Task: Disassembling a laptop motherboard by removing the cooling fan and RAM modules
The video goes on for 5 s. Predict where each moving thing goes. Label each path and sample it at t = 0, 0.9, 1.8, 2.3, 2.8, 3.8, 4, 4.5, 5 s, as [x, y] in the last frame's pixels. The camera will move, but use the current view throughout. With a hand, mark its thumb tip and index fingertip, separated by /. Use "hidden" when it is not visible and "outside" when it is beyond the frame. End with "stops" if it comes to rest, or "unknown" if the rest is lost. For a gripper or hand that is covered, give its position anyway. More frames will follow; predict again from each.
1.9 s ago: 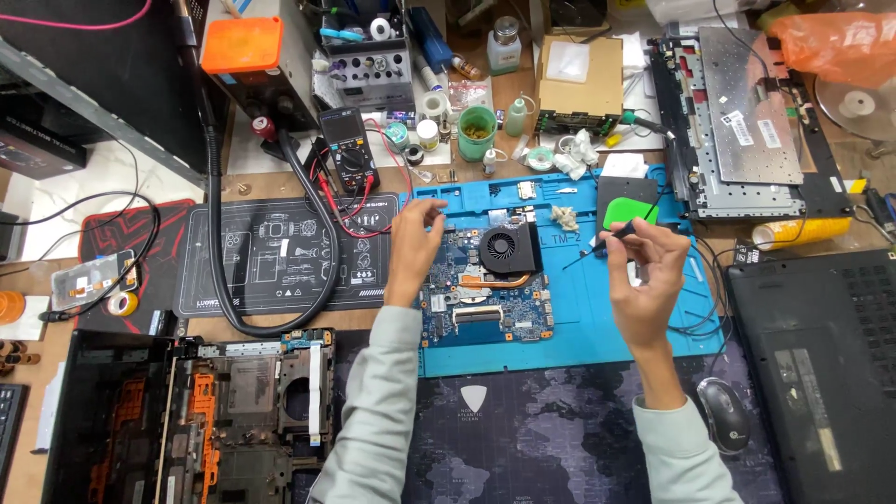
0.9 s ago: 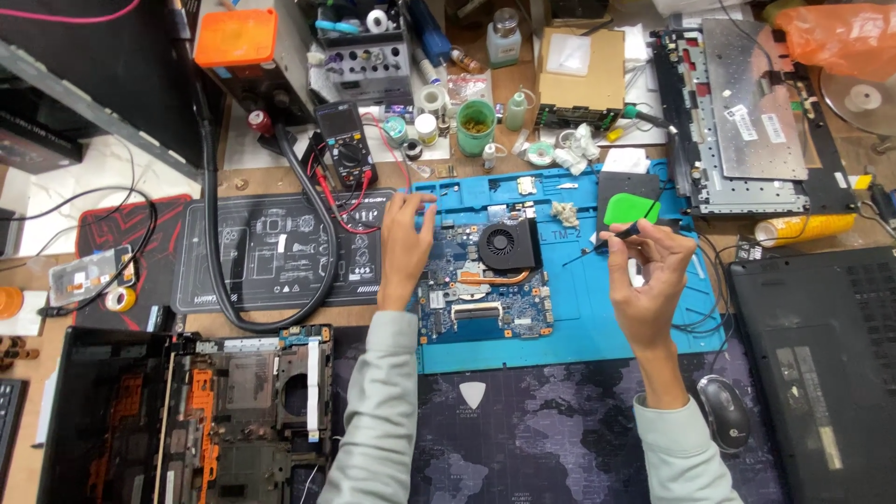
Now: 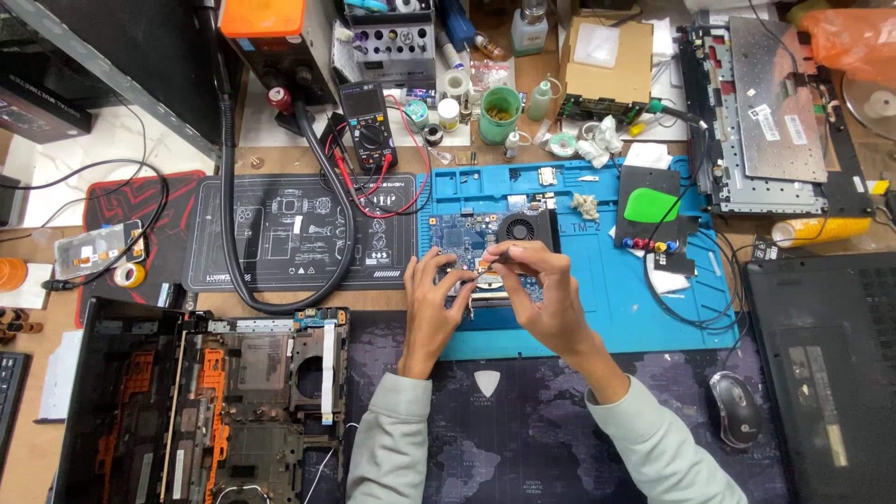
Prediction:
black precision screwdriver: [496, 260] [473, 267] [481, 263] [470, 264] stops
right hand: [497, 269]/[512, 248] [475, 273]/[474, 262] [475, 270]/[494, 262] [471, 273]/[472, 262] [472, 268]/[470, 261] [467, 280]/[479, 279] [470, 271]/[467, 261] [468, 271]/[471, 264] [464, 286]/[478, 267]

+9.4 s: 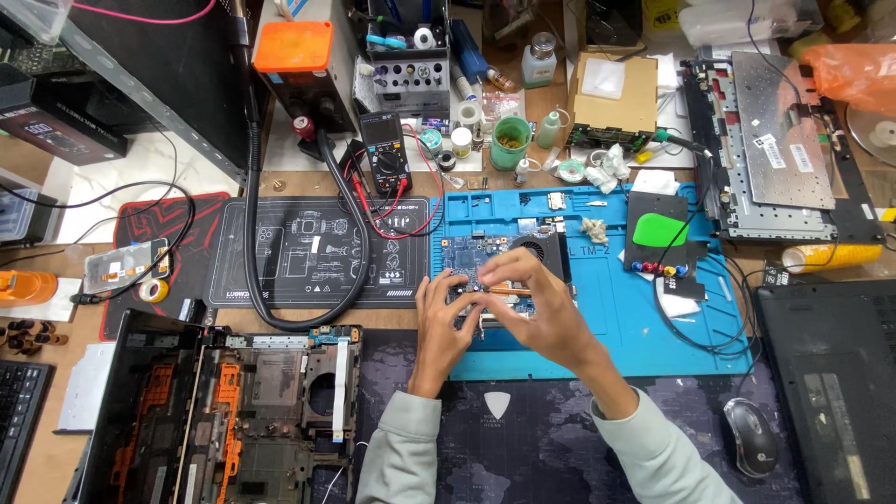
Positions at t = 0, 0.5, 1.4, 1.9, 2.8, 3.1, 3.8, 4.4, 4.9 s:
black precision screwdriver: [483, 286] [519, 274] [546, 280] [543, 278] [531, 273] [537, 277] [537, 271] [535, 279] [540, 282]
left hand: [483, 305]/[483, 301] [486, 303]/[484, 302] [518, 304]/[516, 299] stops
right hand: [483, 299]/[483, 278] [525, 282]/[536, 264] [544, 288]/[558, 274] [539, 285]/[557, 277] [526, 292]/[532, 279] [533, 289]/[542, 280] [535, 282]/[539, 270] [519, 298]/[535, 283] [530, 294]/[547, 283]

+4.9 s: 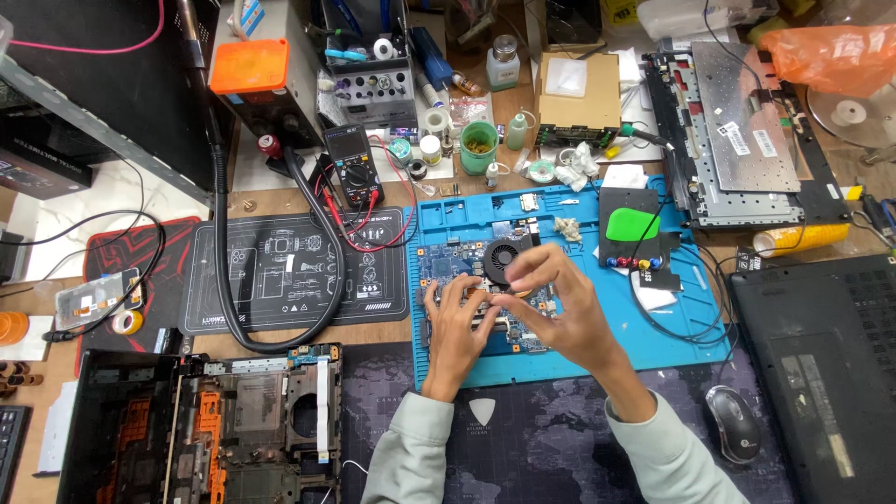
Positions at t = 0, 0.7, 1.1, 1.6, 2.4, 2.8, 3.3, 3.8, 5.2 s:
black precision screwdriver: [507, 288] [506, 290] [508, 287] [579, 254] [587, 304] [591, 330] stops
right hand: [502, 300]/[516, 288] [502, 301]/[511, 287] [510, 293]/[518, 284] [573, 244]/[595, 217] [525, 238]/[524, 238] [513, 236]/[512, 236] stops

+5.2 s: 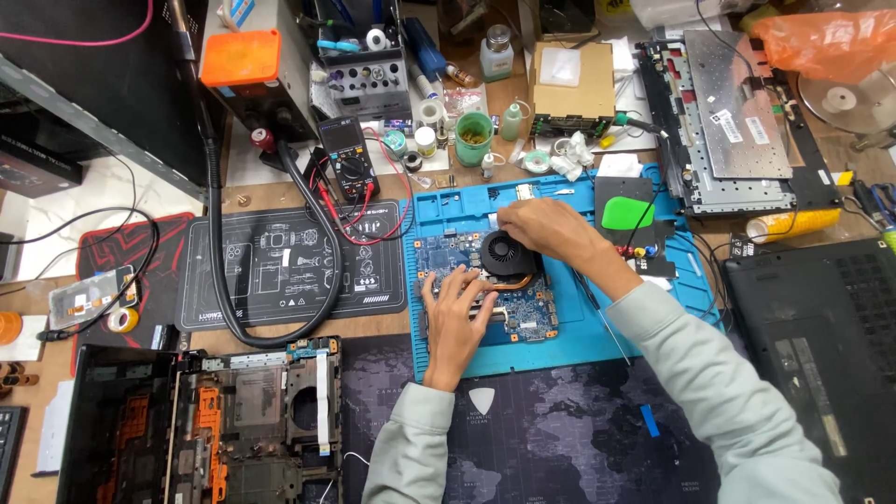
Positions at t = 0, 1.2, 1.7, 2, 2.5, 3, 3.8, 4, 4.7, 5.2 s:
black cooling fan with copper heatsink: [507, 259] [503, 252] [494, 276] [493, 290] [514, 289] [534, 268] [446, 309] [378, 314] [261, 390] [249, 392]
left hand: [496, 294]/[493, 291] [409, 301]/[402, 262] [439, 288]/[445, 256] [456, 284]/[472, 276] [491, 281]/[490, 259] [522, 254]/[527, 233] [435, 296]/[436, 285] [360, 322]/[363, 308] [256, 418]/[261, 413] [245, 436]/[245, 433]
right hand: [510, 222]/[504, 226] [510, 269]/[496, 231] [526, 252]/[488, 251] [526, 254]/[484, 275] [525, 281]/[535, 232] [518, 292]/[541, 217] [457, 339]/[420, 267] [412, 329]/[376, 276] [295, 357]/[249, 347] [259, 356]/[243, 353]

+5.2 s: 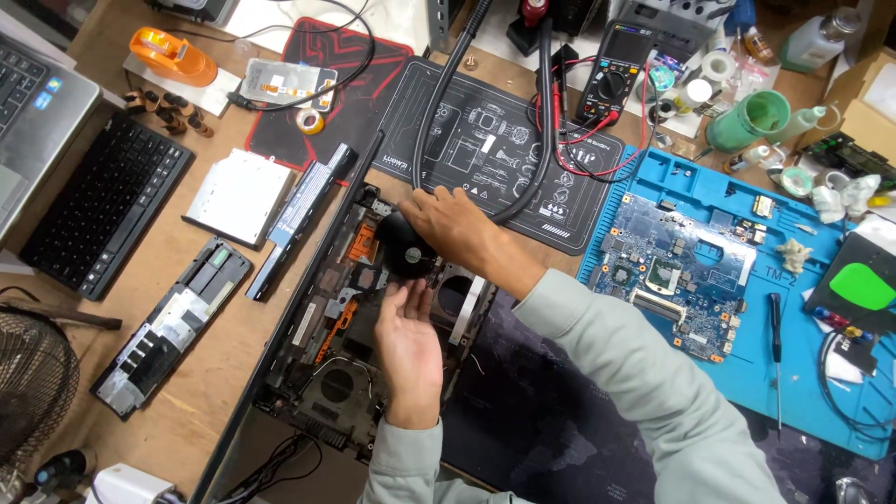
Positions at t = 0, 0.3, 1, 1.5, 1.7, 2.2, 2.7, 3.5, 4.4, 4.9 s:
left hand: [401, 291]/[395, 287] [402, 289]/[393, 277] [560, 246]/[572, 226] [623, 256]/[630, 237] [627, 255]/[632, 234] [602, 222]/[606, 216] [651, 182]/[656, 204] [655, 170]/[647, 194] [666, 168]/[654, 195] [668, 168]/[652, 194]
right hand: [426, 224]/[413, 213] [432, 234]/[406, 211] [590, 234]/[584, 205] [773, 288]/[780, 265] [755, 273]/[768, 248] [776, 260]/[764, 254] [788, 270]/[770, 255] [762, 274]/[757, 275] [779, 272]/[777, 278] [780, 276]/[778, 277]

